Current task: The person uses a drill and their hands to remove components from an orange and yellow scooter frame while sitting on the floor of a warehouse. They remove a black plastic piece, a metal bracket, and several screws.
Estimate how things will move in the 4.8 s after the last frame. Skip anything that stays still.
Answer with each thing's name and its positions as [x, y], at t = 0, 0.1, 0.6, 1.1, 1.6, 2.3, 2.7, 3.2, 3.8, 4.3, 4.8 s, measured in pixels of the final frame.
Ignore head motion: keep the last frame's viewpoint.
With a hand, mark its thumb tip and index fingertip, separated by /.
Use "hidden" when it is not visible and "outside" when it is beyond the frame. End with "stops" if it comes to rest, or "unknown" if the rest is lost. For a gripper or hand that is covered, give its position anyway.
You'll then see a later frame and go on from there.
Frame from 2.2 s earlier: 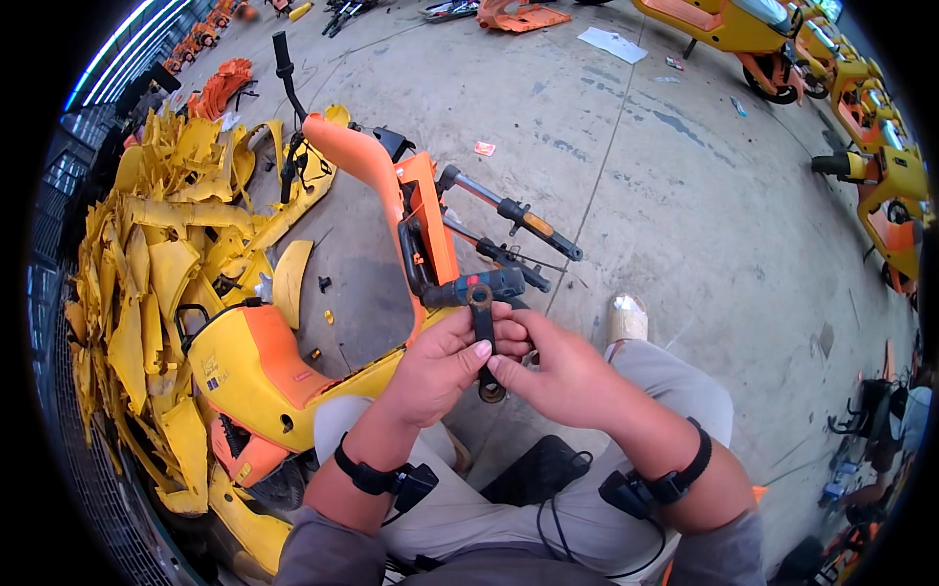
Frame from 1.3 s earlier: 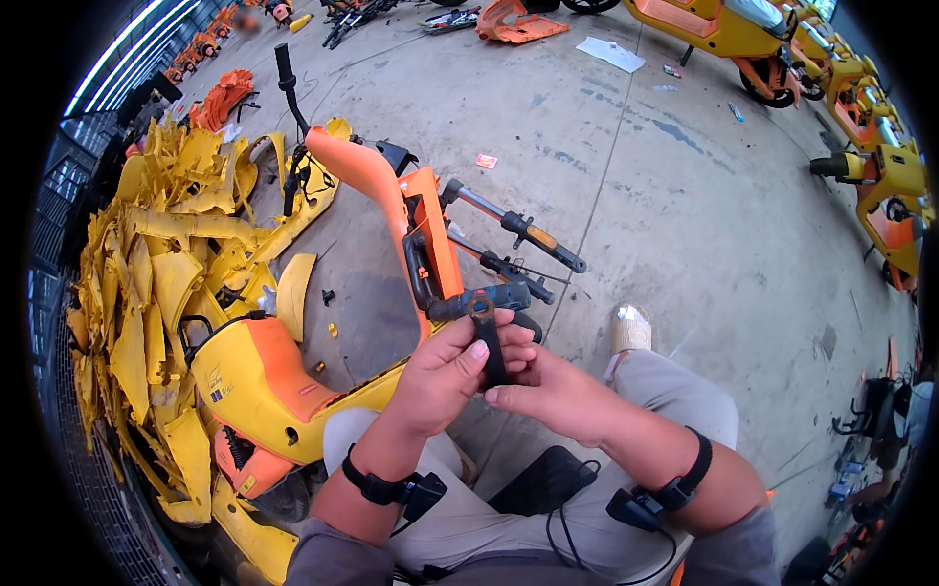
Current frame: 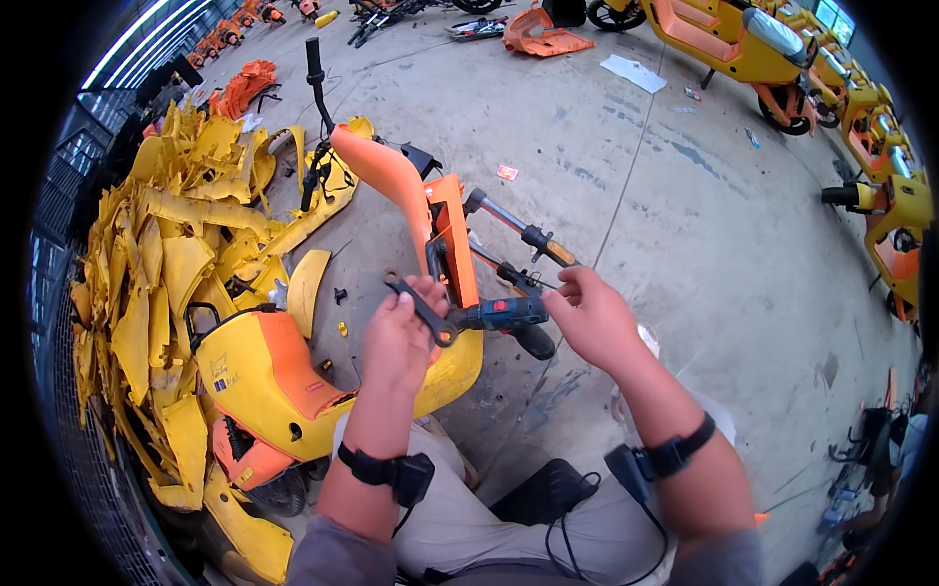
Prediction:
blue and black cordless drill: [512, 312] [509, 315] [518, 310] [543, 245] [801, 291] [758, 247] [680, 289] [622, 381] [594, 382] stops
black metal crank arm: [421, 309] [403, 302] [385, 301] [392, 278] [464, 334] [490, 328] [488, 316] [479, 318] stops
left hand: [406, 293]/[419, 279] [389, 290]/[399, 275] [372, 292]/[379, 279] [375, 264]/[388, 251] [463, 309]/[476, 308] [480, 347]/[495, 318] [483, 335]/[484, 309] [470, 339]/[470, 308] stops
right hand: [548, 294]/[564, 282] [531, 301]/[550, 285] [532, 340]/[542, 309] [555, 300]/[560, 276] [792, 312]/[773, 251] [749, 258]/[731, 217] [635, 332]/[624, 284] [582, 418]/[583, 403] [570, 410]/[567, 392] [570, 409]/[568, 389] [574, 410]/[577, 394]

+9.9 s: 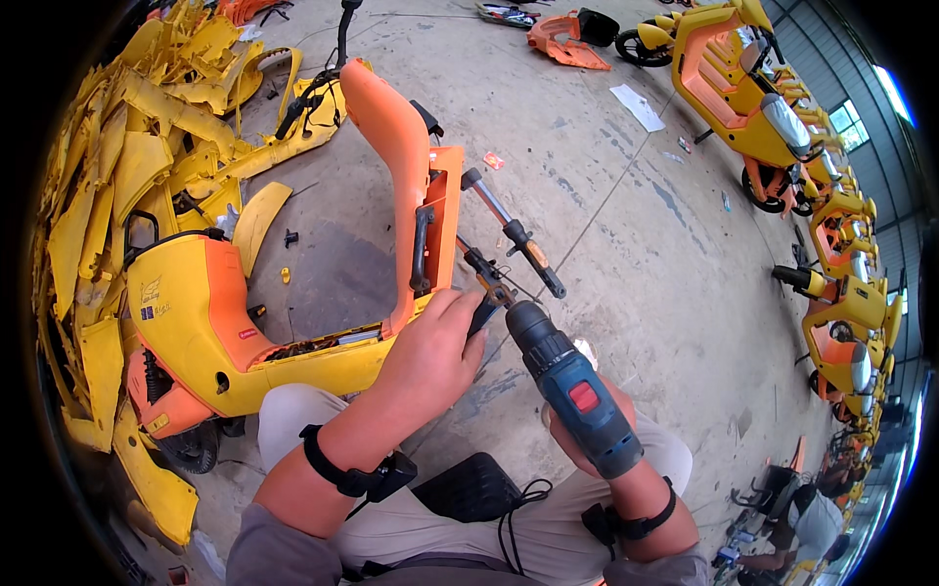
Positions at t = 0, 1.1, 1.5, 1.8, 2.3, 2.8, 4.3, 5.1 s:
blue and black cordless drill: [575, 391] [556, 400] [546, 400] [532, 412] [525, 423] [512, 426] [547, 334] [626, 338]
black metal crank arm: hidden [470, 316] [474, 337] [478, 328] [477, 310] [467, 305] [440, 311] [423, 307]
right hand: [551, 416]/[562, 393] [550, 416]/[551, 386] [534, 425]/[552, 359] [523, 438]/[537, 364] [525, 445]/[542, 369] [515, 447]/[533, 370] [531, 357]/[536, 338] [614, 315]/[600, 316]

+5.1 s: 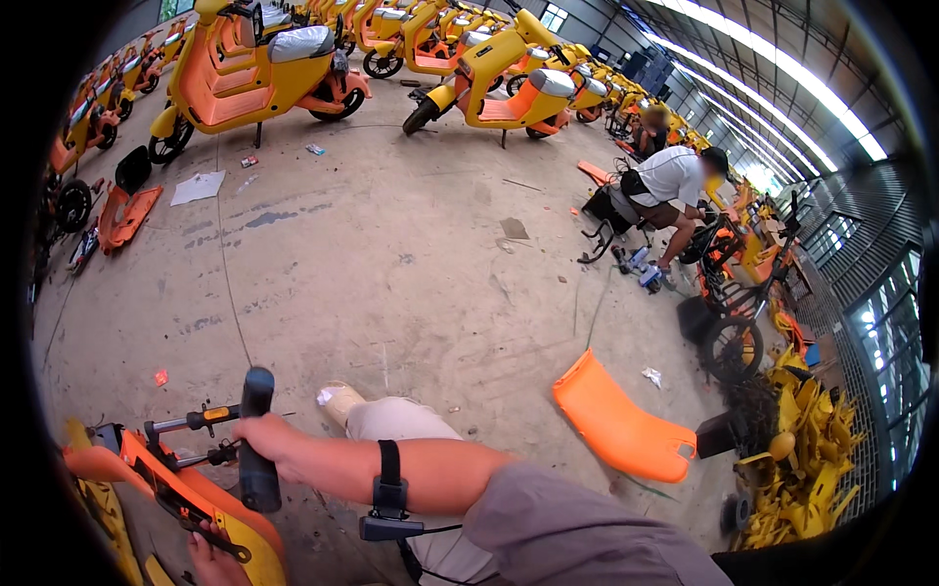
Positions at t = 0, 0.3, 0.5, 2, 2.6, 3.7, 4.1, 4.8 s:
blue and black cordless drill: [258, 418] [258, 302] [287, 325] [282, 325] [282, 325] [279, 331] [275, 348] [249, 409]
black metal crank arm: [217, 539] [218, 535] [220, 539] [221, 533] [225, 533] [224, 522] [195, 509] [211, 542]
left hand: [192, 531]/[196, 521] [195, 529]/[198, 520] [197, 530]/[196, 519] [197, 524]/[205, 515] [201, 522]/[204, 512] [199, 515]/[197, 504] [180, 495]/[174, 482] [189, 537]/[189, 528]
right hand: [228, 427]/[231, 435] [221, 328]/[221, 309] [255, 330]/[258, 330] [259, 333]/[266, 339] [257, 336]/[263, 341] [248, 346]/[255, 349] [261, 360]/[264, 356] [242, 425]/[243, 424]

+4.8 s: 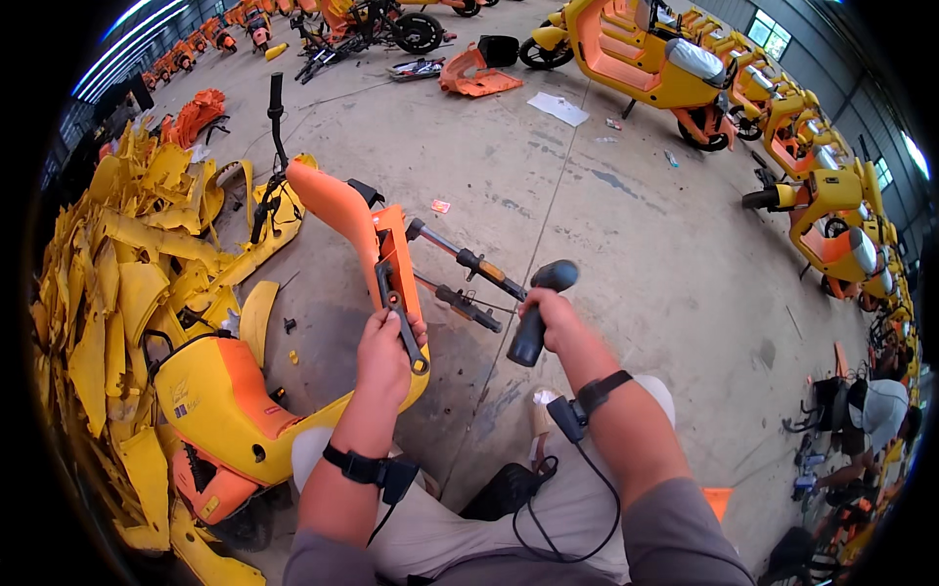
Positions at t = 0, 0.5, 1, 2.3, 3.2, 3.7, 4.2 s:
blue and black cordless drill: [544, 293] [503, 334] [464, 304] [496, 305] [488, 315] stops
black metal crank arm: [406, 335] [409, 326] [375, 330] [404, 294] [409, 309] [412, 314] [408, 307]
left hand: [392, 313]/[398, 310] [394, 308]/[400, 305] [355, 305]/[362, 299] [401, 294]/[406, 289] [415, 304]/[414, 300] [415, 313]/[414, 312] [407, 309]/[406, 307]
right hand: [527, 296]/[525, 297] [503, 350]/[514, 343] [461, 316]/[478, 294] [487, 348]/[470, 323] [478, 343]/[464, 333] [473, 350]/[462, 334] [469, 351]/[459, 334]

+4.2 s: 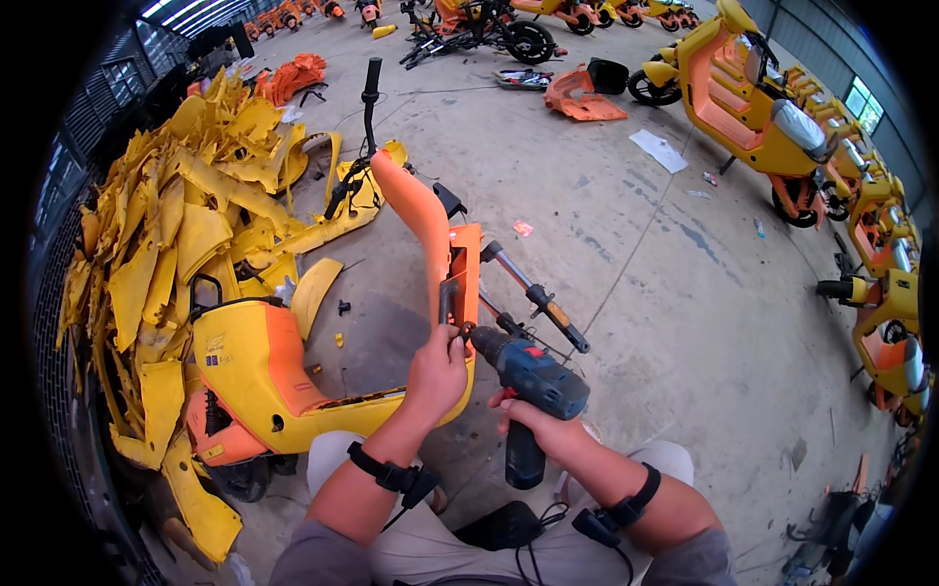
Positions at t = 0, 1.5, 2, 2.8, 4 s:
blue and black cordless drill: [531, 377] [537, 397] [527, 395] [537, 399] [641, 343]
left hand: [458, 341]/[458, 338] [453, 329]/[456, 317] [453, 330]/[456, 320] [474, 335]/[475, 327] [474, 385]/[476, 375]
right hand: [507, 405]/[502, 384] [510, 432]/[506, 400] [508, 430]/[509, 384] [536, 435]/[545, 374] [632, 323]/[620, 327]

